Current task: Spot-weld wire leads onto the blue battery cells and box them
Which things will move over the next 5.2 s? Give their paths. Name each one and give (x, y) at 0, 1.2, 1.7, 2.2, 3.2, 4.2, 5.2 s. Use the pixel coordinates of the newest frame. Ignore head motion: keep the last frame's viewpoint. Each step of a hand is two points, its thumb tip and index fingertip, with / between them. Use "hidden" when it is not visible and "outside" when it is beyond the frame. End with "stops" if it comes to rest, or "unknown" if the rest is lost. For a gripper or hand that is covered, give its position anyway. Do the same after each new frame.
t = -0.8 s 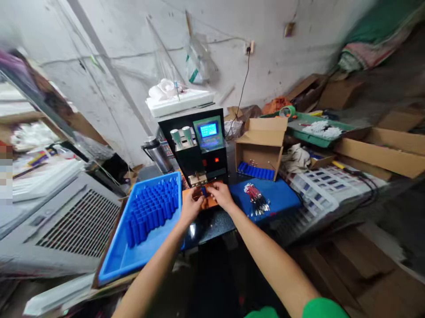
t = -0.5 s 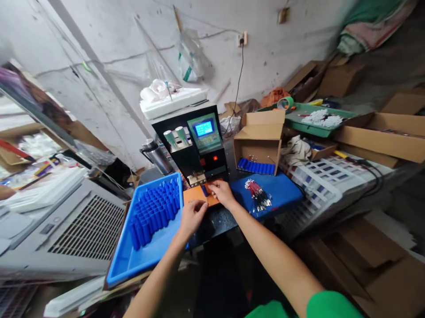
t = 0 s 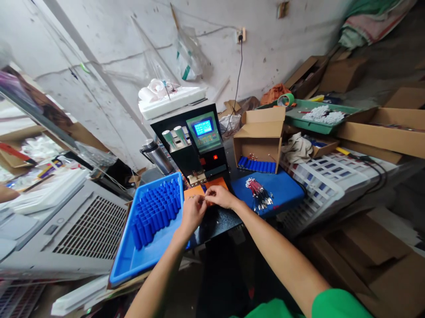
red and black wire lead: (205, 196) (210, 183) (207, 185) stops
left hand: (205, 200)/(206, 202) (207, 190)/(206, 192) (208, 190)/(207, 190) stops
right hand: (205, 198)/(207, 198) (211, 181)/(215, 187) (208, 183)/(212, 188) unknown

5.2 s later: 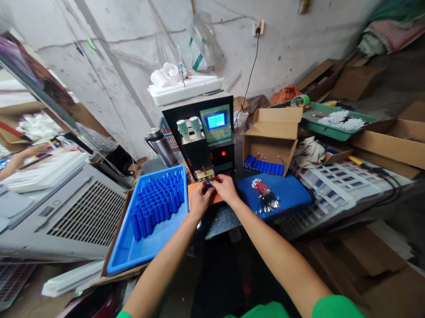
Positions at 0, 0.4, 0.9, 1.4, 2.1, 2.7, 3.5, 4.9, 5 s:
blue battery cell: (209, 185) (209, 185) (216, 187) (254, 159) (259, 159) hidden hidden hidden hidden
red and black wire lead: (212, 181) (212, 181) (237, 165) (256, 152) (256, 153) hidden hidden hidden hidden
red and black wire lead: hidden hidden hidden hidden hidden (253, 179) (264, 158) (218, 211) (222, 208)
left hand: (213, 187)/(213, 184) (214, 187)/(214, 184) (216, 190)/(219, 186) (217, 187)/(218, 184) (217, 186)/(218, 185) (217, 186)/(218, 184) (218, 186)/(219, 184) (201, 221)/(204, 220) (181, 223)/(183, 217)
right hand: (210, 179)/(211, 183) (211, 181)/(212, 184) (214, 189)/(214, 186) (251, 157)/(252, 153) (257, 157)/(255, 154) (254, 176)/(252, 176) (265, 156)/(266, 158) (213, 215)/(218, 216) (216, 212)/(221, 215)

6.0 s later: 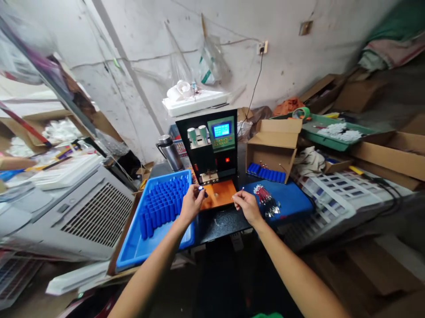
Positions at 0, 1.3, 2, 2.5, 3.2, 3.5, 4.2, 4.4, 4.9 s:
blue battery cell: (201, 189) (211, 187) (211, 186) (212, 187) (215, 188) (215, 188) (215, 186) (216, 192) (212, 185)
red and black wire lead: (238, 193) (217, 182) (217, 181) (219, 182) (221, 187) (217, 193) (223, 185) stops
left hand: (204, 190)/(202, 189) (216, 190)/(216, 185) (216, 190)/(216, 187) (217, 189)/(217, 186) (212, 198)/(213, 197) (215, 197)/(215, 200) (218, 200)/(220, 188) (219, 198)/(219, 188) (215, 187)/(214, 189)
right hand: (233, 196)/(235, 200) (215, 182)/(214, 185) (214, 182)/(213, 184) (217, 186)/(219, 190) (220, 185)/(224, 192) (218, 190)/(220, 193) (224, 184)/(226, 188) stops

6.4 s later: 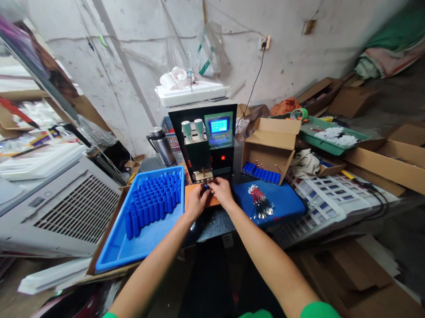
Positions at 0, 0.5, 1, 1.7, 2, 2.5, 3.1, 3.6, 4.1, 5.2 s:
blue battery cell: (206, 187) (206, 187) (206, 188) (225, 179) (257, 164) (256, 167) (261, 170) hidden hidden hidden
red and black wire lead: (211, 182) (211, 182) (211, 182) (245, 165) (257, 159) (257, 159) hidden hidden hidden hidden
red and black wire lead: hidden hidden hidden hidden hidden hidden hidden (251, 184) (264, 165) (213, 199)
left hand: (210, 189)/(211, 182) (210, 189)/(211, 182) (210, 190)/(211, 185) (214, 190)/(213, 184) (214, 189)/(214, 185) (214, 189)/(214, 186) (214, 189)/(215, 186) (214, 190)/(215, 187) (214, 189)/(215, 187) (213, 202)/(215, 205)
right hand: (209, 181)/(210, 185) (209, 181)/(210, 185) (211, 183)/(211, 186) (222, 181)/(222, 177) (255, 163)/(254, 160) (251, 167)/(252, 164) (258, 169)/(256, 166) (254, 181)/(252, 183) (265, 163)/(265, 165) (213, 200)/(214, 201)

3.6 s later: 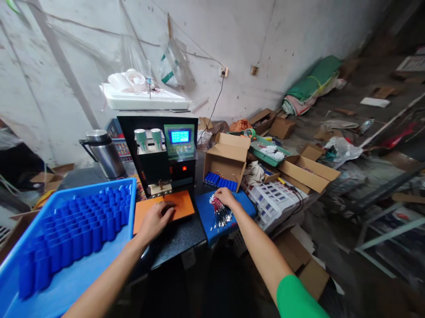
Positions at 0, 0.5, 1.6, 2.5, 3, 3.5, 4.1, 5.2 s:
blue battery cell: hidden hidden hidden hidden (151, 218) (167, 209) (165, 206) (165, 205)
red and black wire lead: (214, 198) (224, 179) (172, 220) (190, 228) (194, 216) (190, 206) (172, 198) (172, 199)
left hand: (174, 208)/(175, 205) (174, 208)/(176, 205) (172, 223)/(174, 227) (42, 292)/(29, 304) (158, 220)/(156, 216) (171, 211)/(171, 209) (169, 210)/(170, 203) (169, 210)/(170, 203)
right hand: (216, 194)/(214, 197) (225, 177)/(225, 179) (171, 220)/(173, 222) (182, 231)/(185, 233) (188, 220)/(190, 223) (185, 206)/(186, 208) (168, 199)/(167, 202) (168, 199)/(167, 202)

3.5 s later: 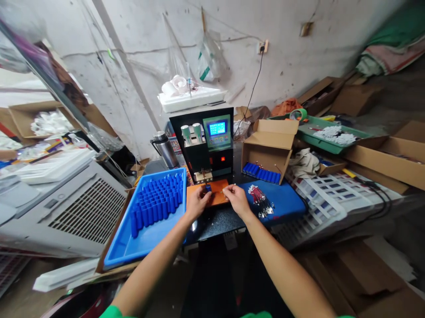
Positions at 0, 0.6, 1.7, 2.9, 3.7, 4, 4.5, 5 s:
blue battery cell: (208, 189) (206, 187) (206, 186) hidden (206, 202) (206, 202) (206, 202) (207, 187)
red and black wire lead: (228, 189) (212, 181) (212, 182) hidden (218, 203) (216, 209) (215, 195) (216, 188)
left hand: (212, 191)/(212, 190) (210, 191)/(211, 185) (210, 190)/(211, 185) (214, 204)/(213, 196) (215, 214)/(216, 211) (216, 213)/(217, 208) (201, 203)/(202, 202) (212, 198)/(214, 191)
right hand: (223, 189)/(224, 191) (209, 181)/(208, 184) (209, 182)/(208, 184) (215, 205)/(219, 206) (214, 204)/(220, 205) (214, 210)/(218, 208) (214, 193)/(216, 194) (218, 185)/(218, 188)

